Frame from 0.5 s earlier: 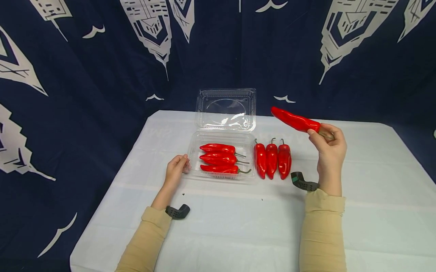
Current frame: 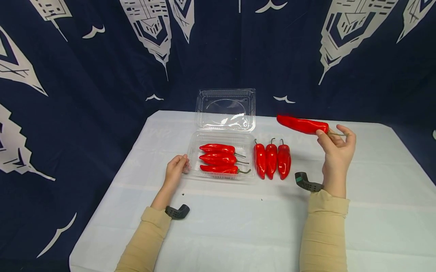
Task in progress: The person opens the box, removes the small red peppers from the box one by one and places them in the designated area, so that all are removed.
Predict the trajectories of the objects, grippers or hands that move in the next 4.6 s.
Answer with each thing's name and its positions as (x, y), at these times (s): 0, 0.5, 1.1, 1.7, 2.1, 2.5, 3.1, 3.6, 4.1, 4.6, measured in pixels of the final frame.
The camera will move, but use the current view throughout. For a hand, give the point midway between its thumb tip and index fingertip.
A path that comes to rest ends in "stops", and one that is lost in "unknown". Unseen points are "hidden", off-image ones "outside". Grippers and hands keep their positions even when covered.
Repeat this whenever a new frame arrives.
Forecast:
red pepper: (303, 125) (311, 134) (318, 147) (311, 150) (305, 155) (304, 156) (302, 160) (301, 161) stops
right hand: (333, 127) (334, 127) (336, 129) (324, 132) (315, 135) (313, 140) (310, 146) (309, 149) stops

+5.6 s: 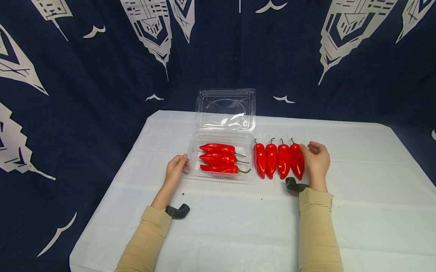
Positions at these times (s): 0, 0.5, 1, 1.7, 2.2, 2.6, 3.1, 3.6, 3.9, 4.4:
right hand: (312, 143) (306, 136) (291, 136) (266, 142) (250, 150) (242, 155) (233, 162) (230, 165) stops

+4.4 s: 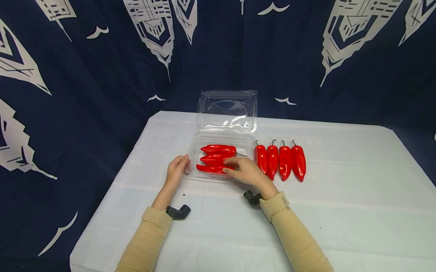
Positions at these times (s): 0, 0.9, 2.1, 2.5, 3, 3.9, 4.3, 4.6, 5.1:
red pepper: (215, 169) (214, 167) (214, 166) (216, 163) (223, 156) (247, 148) (255, 147) (261, 145) (273, 144)
right hand: (228, 167) (226, 168) (228, 167) (231, 162) (240, 154) (260, 140) (269, 137) (276, 135) (287, 133)

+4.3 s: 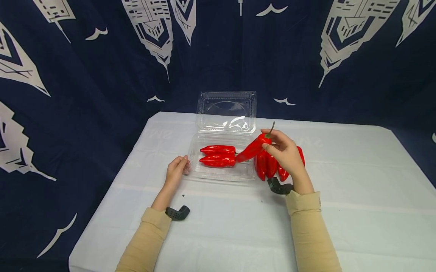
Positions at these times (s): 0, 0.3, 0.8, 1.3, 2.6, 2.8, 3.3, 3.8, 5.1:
red pepper: (254, 147) (260, 146) (272, 144) (284, 144) (302, 146) (304, 146) (309, 149) (315, 152) (315, 158)
right hand: (268, 137) (275, 135) (286, 133) (297, 131) (319, 133) (320, 133) (325, 135) (330, 137) (326, 141)

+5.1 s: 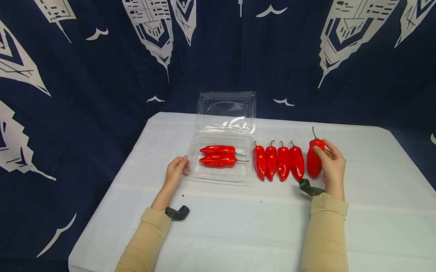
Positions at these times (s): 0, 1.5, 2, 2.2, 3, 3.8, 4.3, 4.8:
right hand: (325, 142) (320, 149) (319, 151) (319, 152) (318, 153) (324, 145) (317, 137) (305, 133)

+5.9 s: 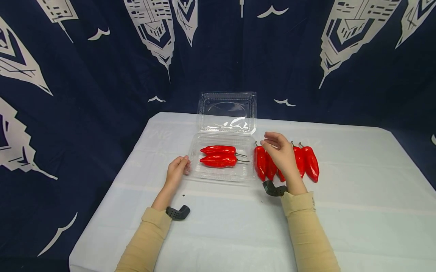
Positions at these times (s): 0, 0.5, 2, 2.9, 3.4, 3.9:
right hand: (269, 137) (256, 143) (235, 155) (232, 159) stops

